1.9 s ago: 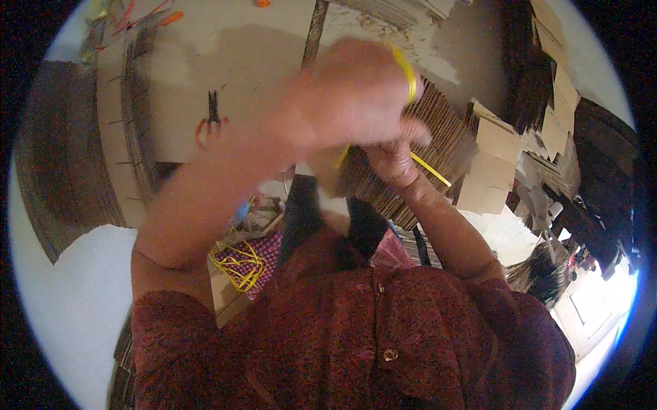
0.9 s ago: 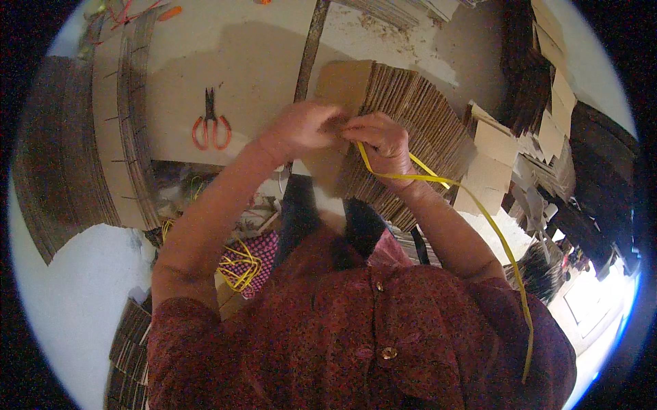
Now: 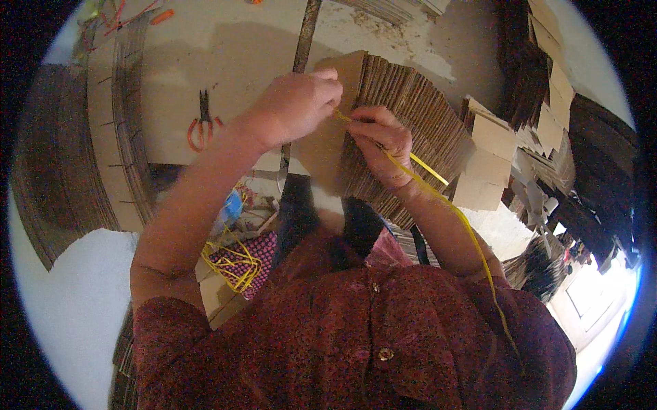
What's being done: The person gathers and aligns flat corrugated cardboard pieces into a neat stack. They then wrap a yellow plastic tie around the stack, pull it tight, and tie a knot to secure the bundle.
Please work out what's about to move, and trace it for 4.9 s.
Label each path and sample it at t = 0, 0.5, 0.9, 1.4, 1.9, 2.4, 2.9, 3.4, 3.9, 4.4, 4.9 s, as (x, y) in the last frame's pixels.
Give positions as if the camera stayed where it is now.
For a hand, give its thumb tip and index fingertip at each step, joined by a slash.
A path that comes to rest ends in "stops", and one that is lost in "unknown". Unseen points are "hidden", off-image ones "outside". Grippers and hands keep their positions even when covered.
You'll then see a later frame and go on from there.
stack of corrugated cardboard pieces: (395, 115) (395, 115) (395, 115) (395, 115) (395, 115) (393, 138) (402, 142) (406, 139) (405, 130) stops
yellow plastic tie: (390, 157) (392, 156) (397, 156) (376, 125) (366, 124) (388, 148) (396, 151) (393, 147) (394, 172) (400, 131) (376, 113)
left hand: (330, 105)/(326, 101) (335, 93)/(336, 99) (322, 85)/(320, 93) (325, 71)/(324, 82) (345, 71)/(337, 75) (343, 75)/(342, 70) (347, 93)/(349, 90) (362, 101)/(348, 93) (360, 101)/(360, 97) (322, 124)/(319, 131) (336, 84)/(338, 97)
right hand: (356, 133)/(349, 126) (361, 124)/(359, 115) (372, 127)/(373, 122) (389, 129)/(387, 136) (384, 130)/(378, 142) (441, 182)/(448, 172) (447, 146)/(436, 147) (419, 197)/(453, 144) (370, 159)/(363, 144) (389, 135)/(383, 138) (381, 121)/(377, 147)

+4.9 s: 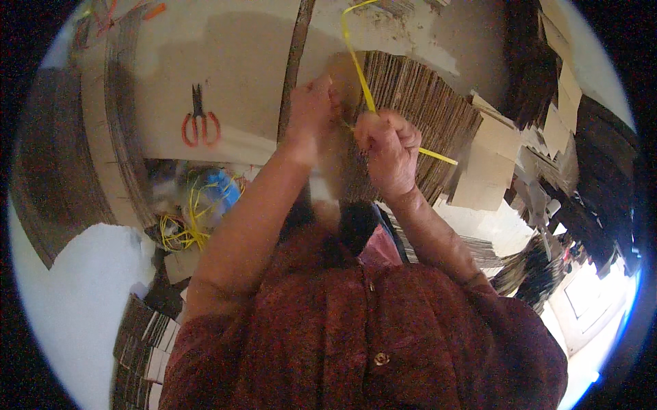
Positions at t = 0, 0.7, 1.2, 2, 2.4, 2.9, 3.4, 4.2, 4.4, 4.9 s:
yellow plastic tie: (372, 111) (396, 104) (391, 106) (366, 109) (387, 110) (391, 127) (392, 76) (385, 97) (388, 98) (393, 131)
left hand: (330, 78)/(332, 93) (353, 102)/(348, 97) (317, 83)/(332, 96) (331, 99)/(319, 85) (327, 84)/(321, 85) (376, 103)/(364, 100) (368, 93)/(366, 100) (329, 69)/(333, 79) (334, 70)/(339, 80) (356, 79)/(357, 89)
right hand: (375, 120)/(371, 147) (401, 113)/(398, 137) (392, 112)/(390, 137) (382, 122)/(383, 145) (403, 123)/(403, 139) (415, 78)/(401, 84) (385, 88)/(386, 89) (398, 105)/(392, 119) (402, 109)/(394, 120) (421, 90)/(414, 98)

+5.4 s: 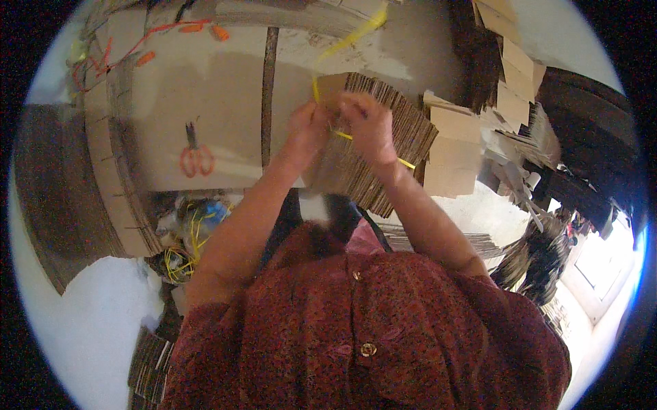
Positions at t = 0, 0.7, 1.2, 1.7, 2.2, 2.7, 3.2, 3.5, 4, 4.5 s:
stack of corrugated cardboard pieces: (372, 141) (372, 141) (372, 141) (372, 141) (372, 141) (372, 141) (372, 141) (367, 143) (373, 110) (353, 132)
yellow plastic tie: (343, 134) (325, 119) (314, 115) (333, 114) (333, 118) (327, 126) (335, 134) (356, 147) (346, 176) (296, 55)
left hand: (329, 105)/(329, 115) (305, 108)/(309, 125) (317, 127)/(313, 119) (322, 125)/(321, 118) (320, 127)/(326, 125) (318, 125)/(319, 126) (309, 113)/(310, 109) (315, 82)/(315, 98) (309, 112)/(306, 89) (279, 130)/(264, 109)
right hand: (340, 106)/(338, 101) (329, 129)/(324, 121) (330, 125)/(327, 118) (336, 126)/(337, 106) (336, 130)/(335, 122) (332, 135)/(331, 129) (366, 145)/(367, 141) (434, 169)/(417, 166) (405, 166)/(413, 148) (412, 151)/(410, 134)

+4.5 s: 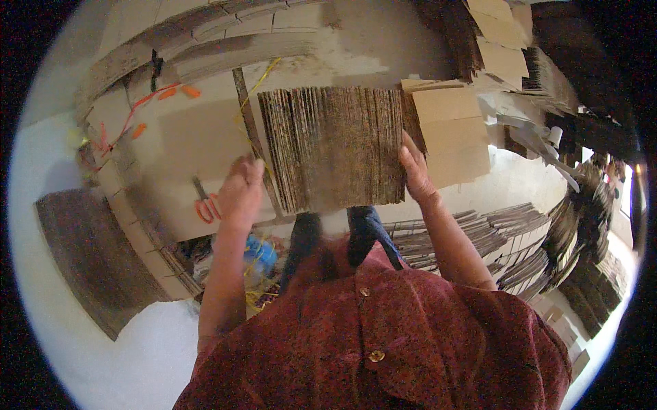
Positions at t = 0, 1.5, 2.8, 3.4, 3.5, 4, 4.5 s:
stack of corrugated cardboard pieces: (334, 149) (332, 149) (341, 159) (348, 151) (350, 148) (355, 125) (365, 112)
yellow plastic tie: (251, 94) (260, 80) (251, 137) (272, 178) (276, 185) (274, 162) (333, 155)
left hand: (263, 169)/(245, 152) (276, 136)/(258, 124) (295, 162)/(280, 148) (312, 149)/(292, 138) (309, 146)/(288, 136) (312, 118)/(289, 111) (298, 245)/(288, 239)
right hand: (399, 149)/(396, 130) (375, 143)/(380, 122) (386, 148)/(386, 128) (391, 139)/(389, 133) (401, 135)/(394, 129) (398, 112)/(390, 109) (416, 94)/(407, 93)

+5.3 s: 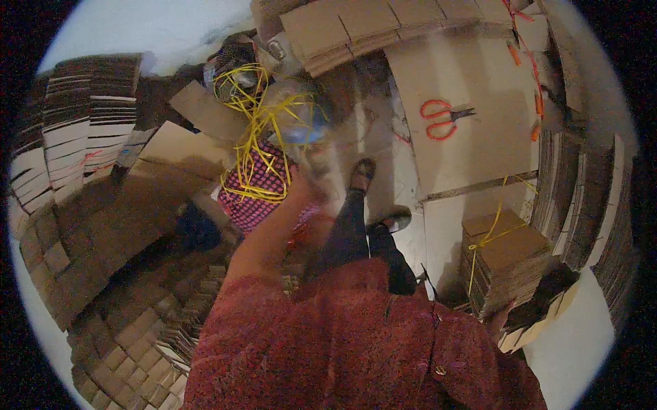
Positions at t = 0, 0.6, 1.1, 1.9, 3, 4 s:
yellow plastic tie: (474, 248) (468, 248) (465, 246) (531, 239) stops
yellow plastic tie: hidden hidden hidden (414, 234) (535, 223) (500, 118)
left hand: (321, 187)/(313, 170) (309, 192)/(305, 187) (297, 185)/(291, 185) (410, 295)/(428, 287) unknown
right hand: (515, 302)/(506, 297) (515, 300)/(505, 290) (511, 302)/(502, 292) (445, 276)/(429, 278) (538, 295)/(529, 288) (507, 293)/(502, 295)

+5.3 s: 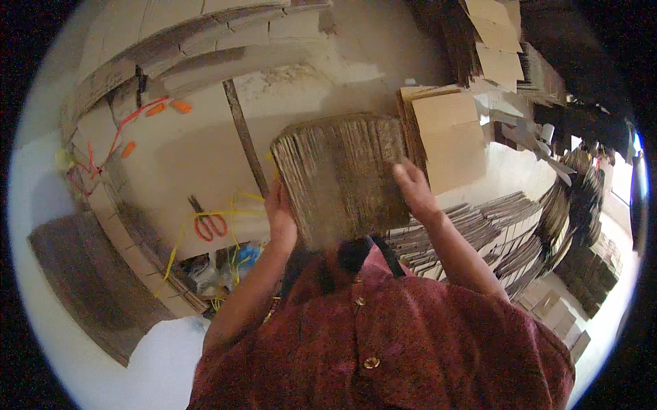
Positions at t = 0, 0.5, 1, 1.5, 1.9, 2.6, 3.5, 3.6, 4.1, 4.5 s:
stack of corrugated cardboard pieces: (344, 179) (359, 178) (355, 178) (357, 178) (357, 178) (357, 178) (364, 172) (359, 168) (308, 117) (334, 161)
yellow plastic tie: (257, 198) (269, 203) (277, 202) (283, 205) (283, 205) (283, 205) (279, 207) (278, 208) (231, 175) (253, 188)
yellow plastic tie: (210, 213) (228, 209) (224, 132) (314, 89) (267, 121) (255, 145) (225, 156) stops
left hand: (282, 189)/(294, 178) (313, 177)/(314, 147) (227, 158)/(229, 151) (296, 100)/(297, 87) (205, 163)/(204, 160) (194, 192)/(179, 170) (326, 205)/(301, 174) (325, 208)/(291, 175) (259, 143)/(249, 132) (295, 182)/(281, 167)
right hand: (392, 165)/(394, 154) (401, 164)/(394, 152) (408, 162)/(410, 142) (356, 63)/(345, 67) (382, 64)/(381, 61) (367, 90)/(367, 78) (433, 162)/(412, 162) (434, 153)/(411, 151) (388, 97)/(370, 99) (404, 140)/(385, 136)

